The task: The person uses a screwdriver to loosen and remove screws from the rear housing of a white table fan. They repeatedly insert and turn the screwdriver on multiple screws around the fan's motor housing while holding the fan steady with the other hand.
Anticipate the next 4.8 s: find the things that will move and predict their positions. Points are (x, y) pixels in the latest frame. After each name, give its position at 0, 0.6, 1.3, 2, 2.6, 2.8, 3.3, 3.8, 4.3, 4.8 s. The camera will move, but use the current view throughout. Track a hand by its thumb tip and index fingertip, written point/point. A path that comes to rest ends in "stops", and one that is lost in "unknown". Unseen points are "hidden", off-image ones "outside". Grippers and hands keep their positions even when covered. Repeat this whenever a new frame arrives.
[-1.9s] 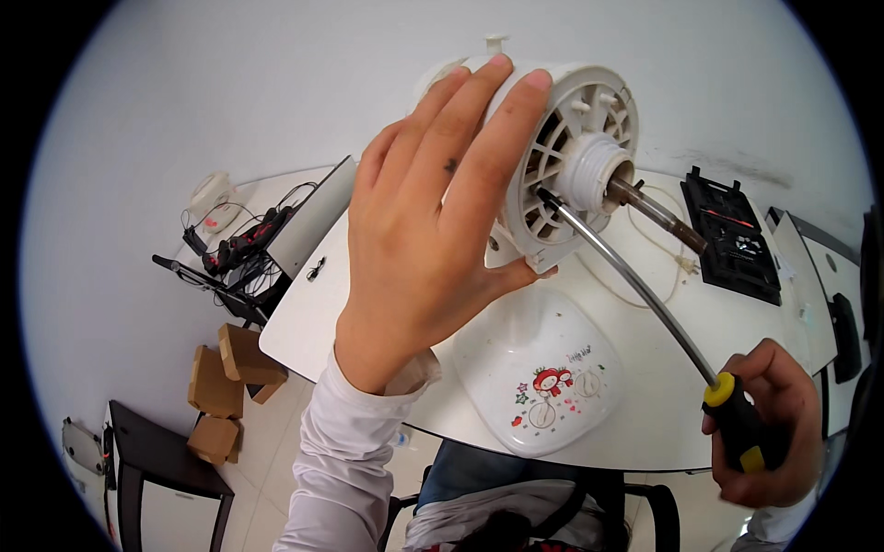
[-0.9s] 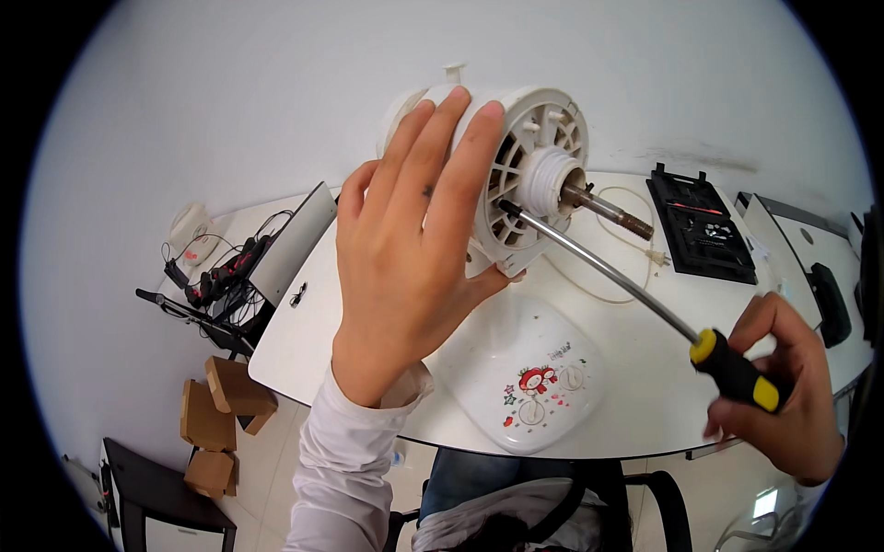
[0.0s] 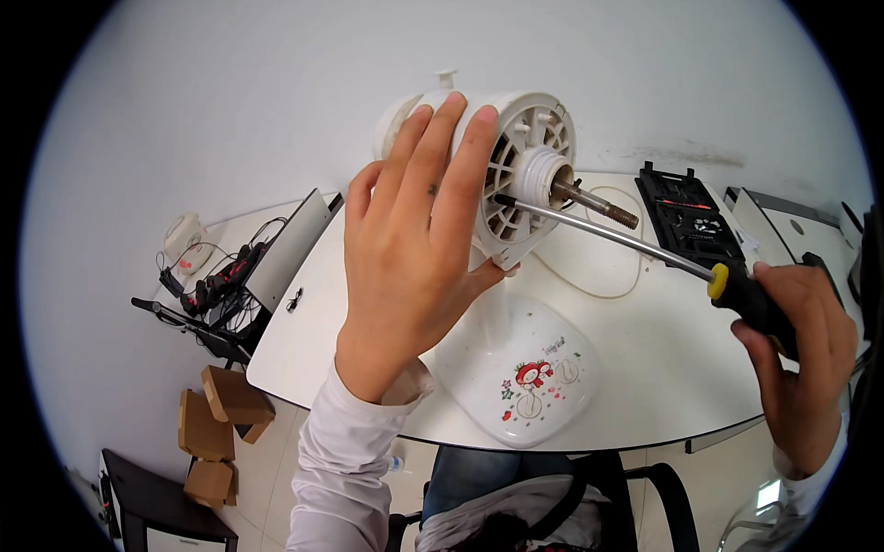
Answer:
black and yellow screwdriver: (685, 266) (678, 272) (689, 282) (680, 286) (686, 276) (678, 303) (699, 281) stops
small metal screw: (497, 197) (498, 198) (506, 195) (502, 196) (512, 192) (509, 193) (511, 189) (515, 190) (522, 187) (513, 190)
left hand: (492, 255)/(484, 111) (492, 252)/(485, 110) (493, 252)/(486, 111) (488, 246)/(486, 112) (488, 235)/(485, 110) (489, 240)/(488, 110) (420, 89)/(430, 67) (448, 95)/(449, 92) (450, 93)/(447, 90) (442, 93)/(440, 88)
right hand: (735, 346)/(757, 293) (734, 340)/(748, 293) (734, 362)/(754, 319) (744, 334)/(744, 314) (725, 344)/(746, 300) (744, 343)/(715, 358) (741, 371)/(764, 283) (781, 341)/(757, 323) (743, 358)/(764, 337) (754, 404)/(763, 304)

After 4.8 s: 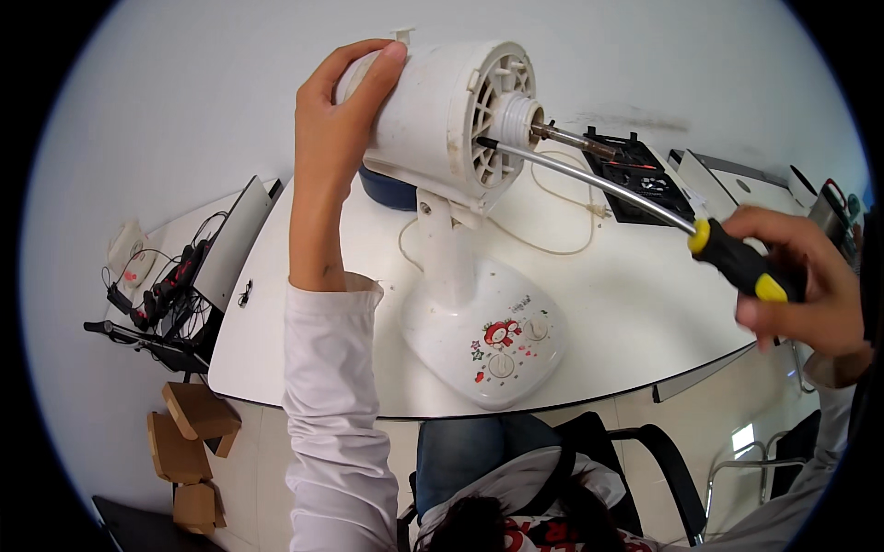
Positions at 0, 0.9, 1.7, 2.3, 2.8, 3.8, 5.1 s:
black and yellow screwdriver: (668, 218) (671, 220) (660, 226) (645, 252) (618, 271) (616, 253) (596, 272)
small metal screw: (479, 141) (478, 146) (466, 146) (470, 148) (461, 159) (452, 157) (442, 160)
left hand: (405, 49)/(396, 49) (396, 51)/(387, 51) (382, 50)/(380, 55) (382, 50)/(383, 54) (377, 52)/(375, 56) (361, 59)/(360, 61) (345, 55)/(355, 58)
right hand: (741, 320)/(731, 232) (748, 242)/(743, 214) (727, 307)/(743, 230) (686, 351)/(706, 260) (659, 362)/(679, 274) (673, 293)/(672, 280) (666, 326)/(634, 289)

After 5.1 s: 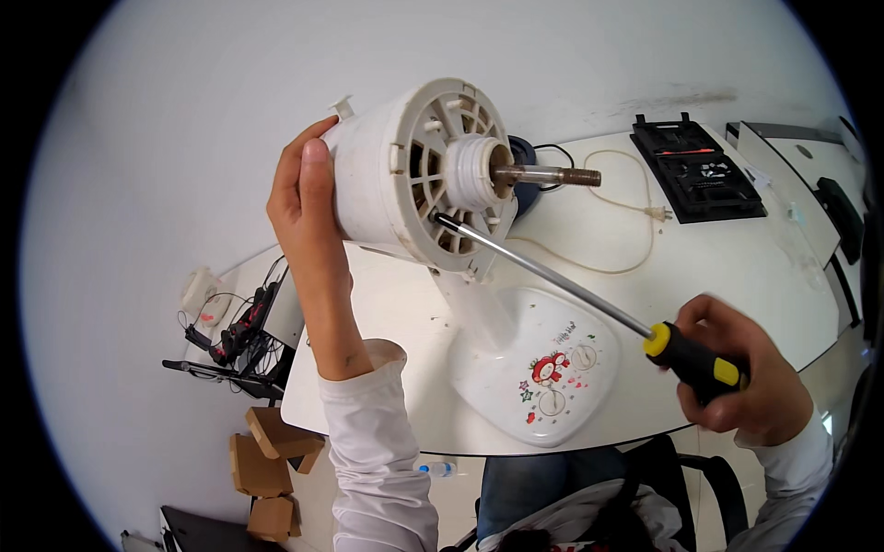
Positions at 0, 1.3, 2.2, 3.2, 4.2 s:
black and yellow screwdriver: (626, 320) (666, 286) (648, 329) (688, 297) (696, 281)
white table fan: (445, 258) (449, 257) (460, 262) (505, 229) (489, 238)
small metal screw: (437, 217) (442, 210) (459, 229) hidden (438, 209)
left hand: (308, 136)/(333, 124) (307, 132)/(337, 120) (293, 146)/(313, 120) (438, 210)/(342, 143) (425, 234)/(420, 222)
right hand: (700, 391)/(677, 331) (751, 307)/(734, 310) (722, 376)/(685, 359) (719, 333)/(690, 330) (722, 325)/(695, 324)

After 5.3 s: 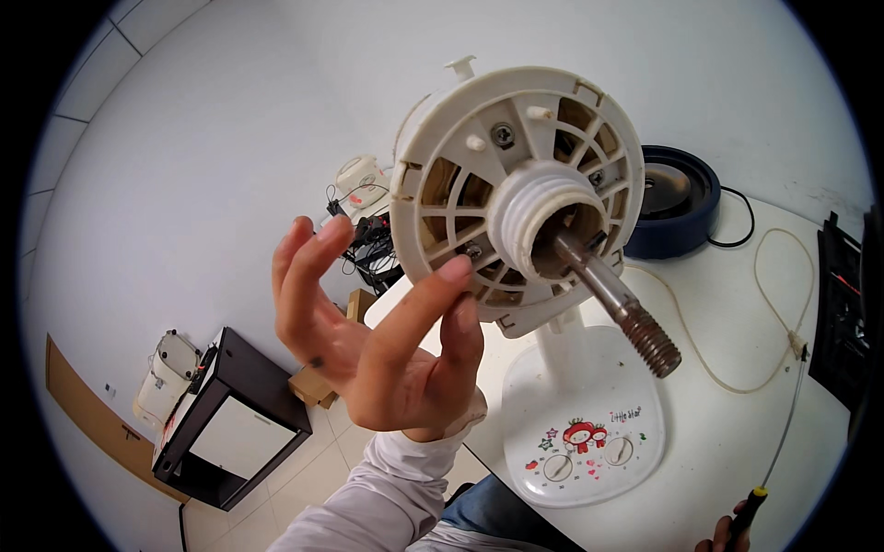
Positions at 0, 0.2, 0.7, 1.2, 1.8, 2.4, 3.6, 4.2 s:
black and yellow screwdriver: (775, 462) (775, 461) (784, 461) (773, 479) (700, 447) (640, 488) (693, 367) (761, 396)
white table fan: (541, 301) (541, 301) (541, 301) (541, 301) (520, 286) (500, 274) stops
small metal screw: (472, 253) (475, 250) (476, 252) (477, 251) (503, 271) (382, 276) (552, 228) (459, 253)
left hand: (469, 285)/(459, 267) (450, 274)/(445, 262) (447, 273)/(441, 259) (472, 253)/(351, 167) (499, 257)/(418, 130) (497, 253)/(437, 138) stops
right hand: (747, 529)/(737, 502) (748, 528)/(738, 501) (756, 525)/(747, 500) (735, 547)/(740, 511) (693, 536)/(744, 489) outside (724, 447)/(687, 405) (750, 533)/(819, 414)

